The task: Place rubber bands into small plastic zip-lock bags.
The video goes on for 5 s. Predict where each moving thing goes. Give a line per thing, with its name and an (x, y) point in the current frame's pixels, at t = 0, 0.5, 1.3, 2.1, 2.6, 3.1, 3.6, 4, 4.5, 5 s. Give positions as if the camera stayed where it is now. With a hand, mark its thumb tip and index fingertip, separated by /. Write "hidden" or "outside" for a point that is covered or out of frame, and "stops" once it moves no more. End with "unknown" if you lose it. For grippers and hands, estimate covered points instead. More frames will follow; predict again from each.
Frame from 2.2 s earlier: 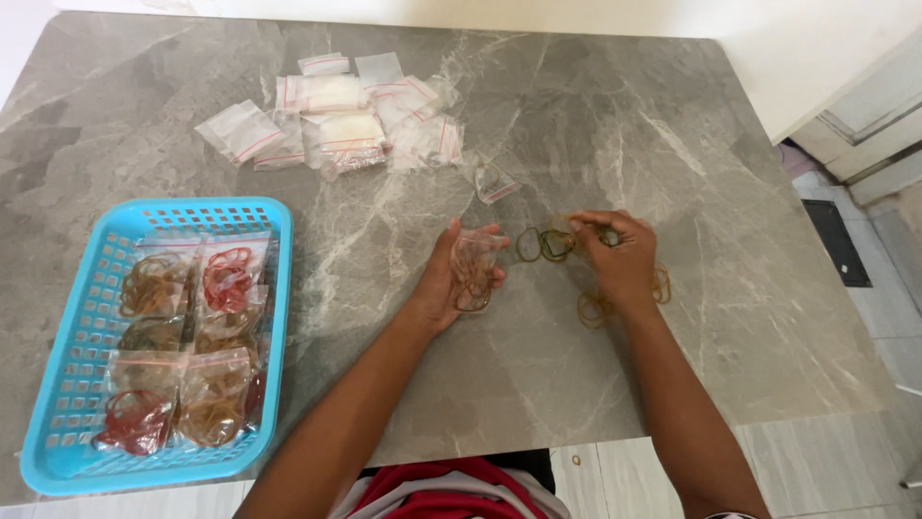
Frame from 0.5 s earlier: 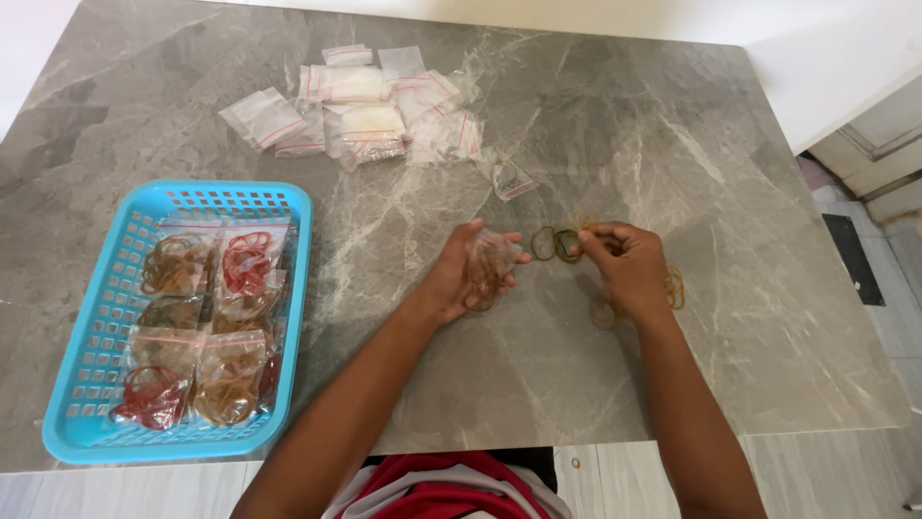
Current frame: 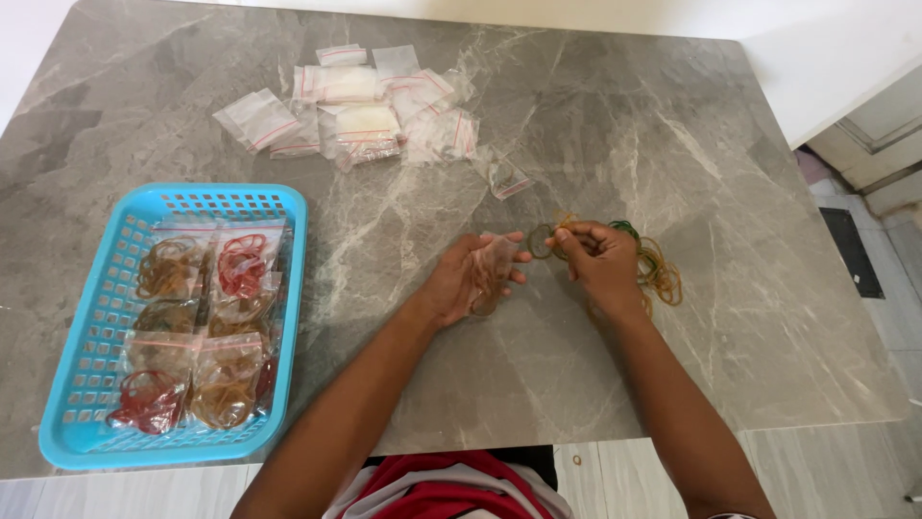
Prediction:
small zip-lock bag with tan rubber bands: (491, 272) (501, 279) (506, 297) (503, 290) (502, 286) (501, 282) (530, 270) (542, 272) stops
yellow rubber band: (565, 222) (539, 235) hidden hidden hidden hidden hidden hidden hidden hidden
left hand: (488, 235)/(523, 235) (513, 249)/(537, 250) (525, 261)/(537, 283) (528, 261)/(544, 260) (515, 242)/(539, 257) (518, 238)/(535, 257) (525, 234)/(551, 259) (534, 229)/(569, 249) stops
right hand: (559, 230)/(557, 226) (530, 248)/(527, 242) (495, 322)/(499, 320) (499, 295)/(492, 298) (522, 259)/(514, 257) (512, 274)/(497, 260) (585, 239)/(583, 226) (656, 255)/(655, 243) (654, 248)/(653, 239) (649, 239)/(647, 229)

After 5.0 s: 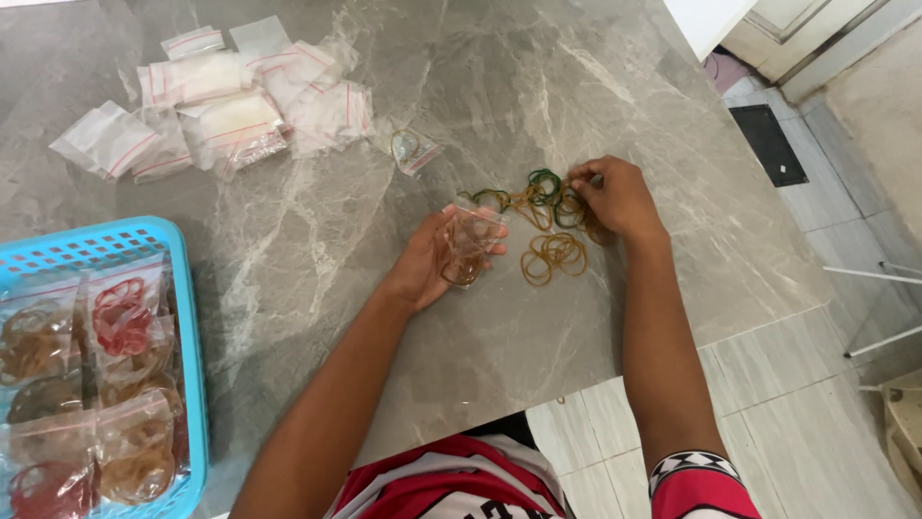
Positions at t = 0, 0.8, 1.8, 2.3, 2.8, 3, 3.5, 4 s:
small zip-lock bag with tan rubber bands: (470, 244) (470, 246) (471, 247) (470, 245) (471, 240) (469, 237) (464, 234) (452, 229)
yellow rubber band: hidden hidden (598, 225) (598, 225) (601, 217) (601, 188) (496, 197) (497, 194)
dark green rubber band: (569, 208) (548, 183) stops
left hand: (451, 204)/(490, 218) (453, 207)/(494, 215) (451, 209)/(493, 217) (454, 208)/(494, 217) (452, 205)/(496, 212) (449, 202)/(494, 207) (420, 199)/(481, 194) (400, 195)/(465, 189)
right hand: (574, 183)/(571, 173) (569, 165)/(564, 157) (597, 194)/(598, 187) (589, 205)/(590, 198) (600, 202)/(597, 195) (604, 182)/(602, 174) (491, 196)/(493, 189) (506, 200)/(491, 195)

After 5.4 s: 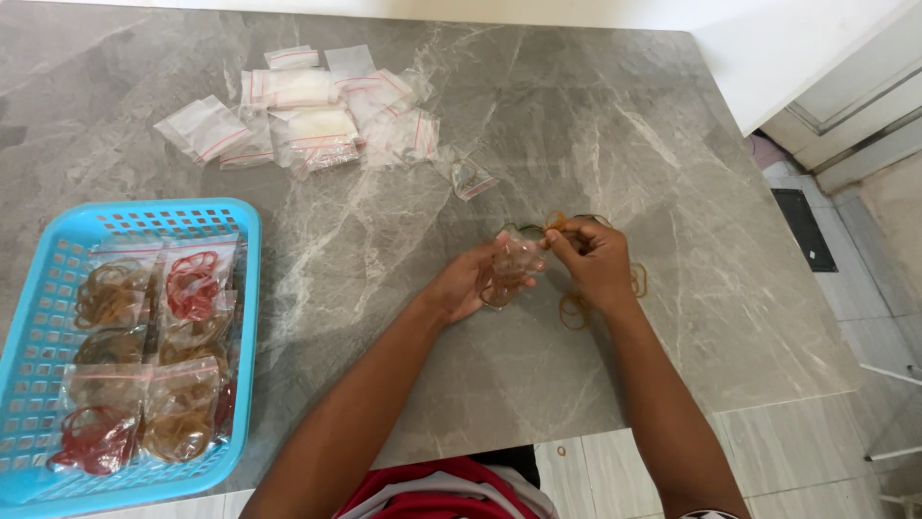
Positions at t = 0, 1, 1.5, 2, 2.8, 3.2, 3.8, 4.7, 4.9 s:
small zip-lock bag with tan rubber bands: (511, 268) (515, 285) (528, 259) (526, 258) (512, 256) stops
left hand: (504, 232)/(536, 248) (529, 250)/(540, 246) (527, 251)/(536, 238) (533, 258)/(537, 241) (527, 257)/(522, 239) (522, 247)/(517, 235) stops
right hand: (546, 232)/(548, 231) (511, 293)/(524, 312) (517, 267)/(514, 263) (527, 266)/(523, 269) (540, 269)/(527, 253) (527, 245)/(512, 248) (535, 243)/(531, 231) (525, 249)/(521, 239) (526, 245)/(516, 238)

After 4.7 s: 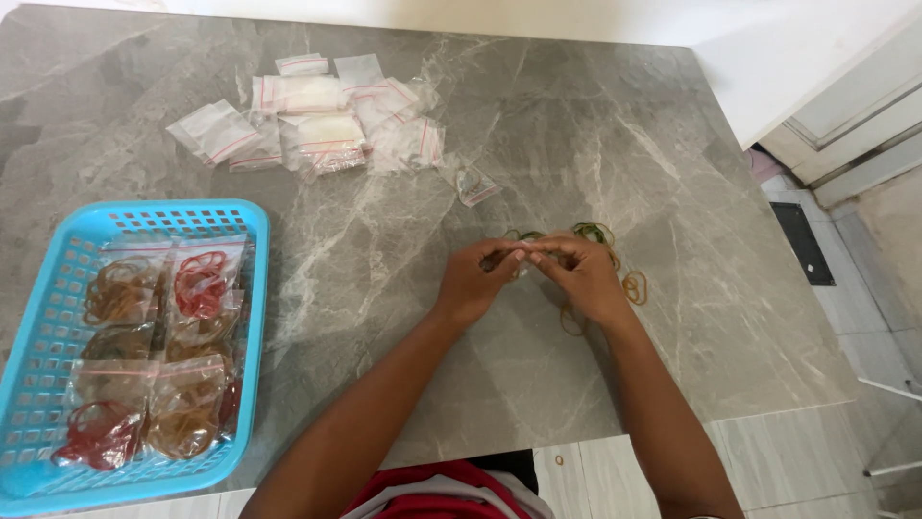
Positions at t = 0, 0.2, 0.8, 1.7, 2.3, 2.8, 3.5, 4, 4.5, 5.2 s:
small zip-lock bag with tan rubber bands: (513, 257) (514, 257) (507, 263) (503, 273) (504, 270) (514, 268) (536, 265) (533, 268) (534, 271) (535, 261)
left hand: (522, 251)/(521, 241) (524, 251)/(523, 242) (503, 244)/(506, 244) (511, 255)/(512, 247) (517, 256)/(514, 248) (508, 251)/(507, 248) (524, 277)/(525, 272) (526, 279)/(525, 275) (531, 285)/(527, 281) (516, 256)/(516, 262)
right hand: (529, 255)/(525, 245) (529, 252)/(520, 244) (529, 243)/(530, 242) (521, 252)/(520, 250) (520, 251)/(518, 248) (537, 245)/(536, 242) (554, 240)/(548, 244) (547, 232)/(547, 253) (549, 235)/(551, 263) (553, 229)/(554, 239)

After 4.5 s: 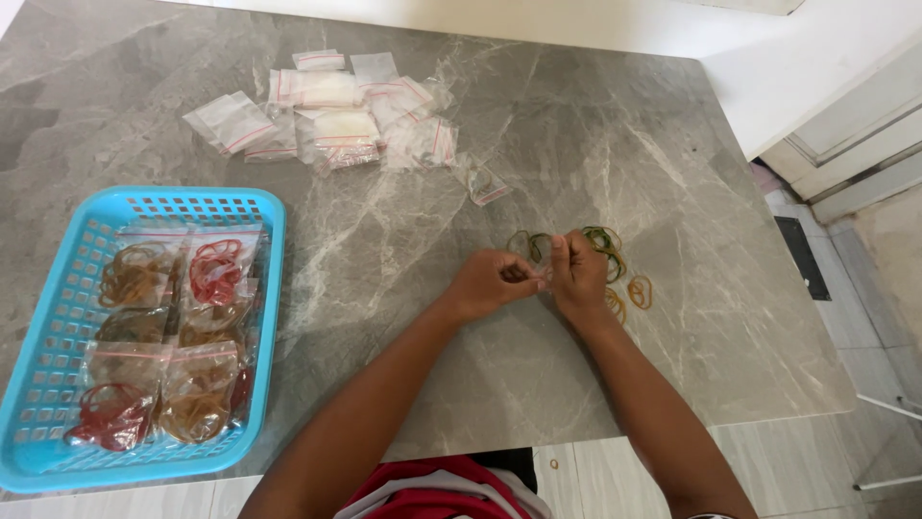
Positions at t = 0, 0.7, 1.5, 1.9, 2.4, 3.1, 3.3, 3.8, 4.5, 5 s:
small zip-lock bag with tan rubber bands: (543, 270) (545, 260) (531, 231) (508, 219) (511, 220) (533, 240) (532, 238) stops
left hand: (540, 283)/(536, 280) (527, 254)/(526, 260) (521, 238)/(513, 241) (492, 225)/(493, 222) (496, 226)/(497, 224) (517, 249)/(516, 244) (522, 250)/(520, 255) (520, 249)/(517, 255) (520, 247)/(513, 228) (522, 255)/(513, 216)
right hand: (559, 235)/(560, 262) (563, 229)/(563, 239) (546, 229)/(551, 223) (535, 239)/(534, 234) (524, 259)/(522, 259) (542, 235)/(535, 236) (541, 233)/(533, 240) (533, 240)/(529, 242) (534, 240)/(533, 245) (542, 233)/(536, 236)

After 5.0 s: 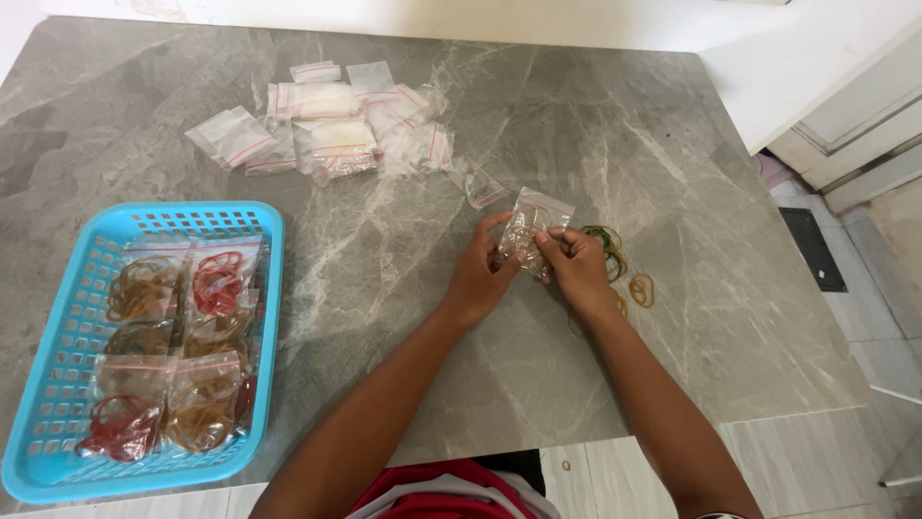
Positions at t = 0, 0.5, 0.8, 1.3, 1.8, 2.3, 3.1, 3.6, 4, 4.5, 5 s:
small zip-lock bag with tan rubber bands: (533, 232) (528, 228) (523, 226) (441, 242) (160, 337) (128, 354) (152, 332) stops
left hand: (519, 256)/(509, 217) (520, 258)/(522, 242) (511, 257)/(510, 240) (433, 300)/(423, 275) (165, 389)/(126, 366) (124, 418)/(112, 394) (304, 467)/(297, 443) (466, 315)/(463, 299) (409, 205)/(409, 196) (402, 208)/(407, 199) (401, 206)/(383, 175)
right hand: (540, 233)/(534, 236) (544, 239)/(572, 194) (534, 242)/(532, 225) (464, 253)/(455, 238) (180, 361)/(153, 335) (171, 374)/(187, 348) (275, 214)/(262, 187) (393, 187)/(400, 168) (414, 188)/(413, 169) (420, 185)/(427, 183) (418, 172)/(428, 167)

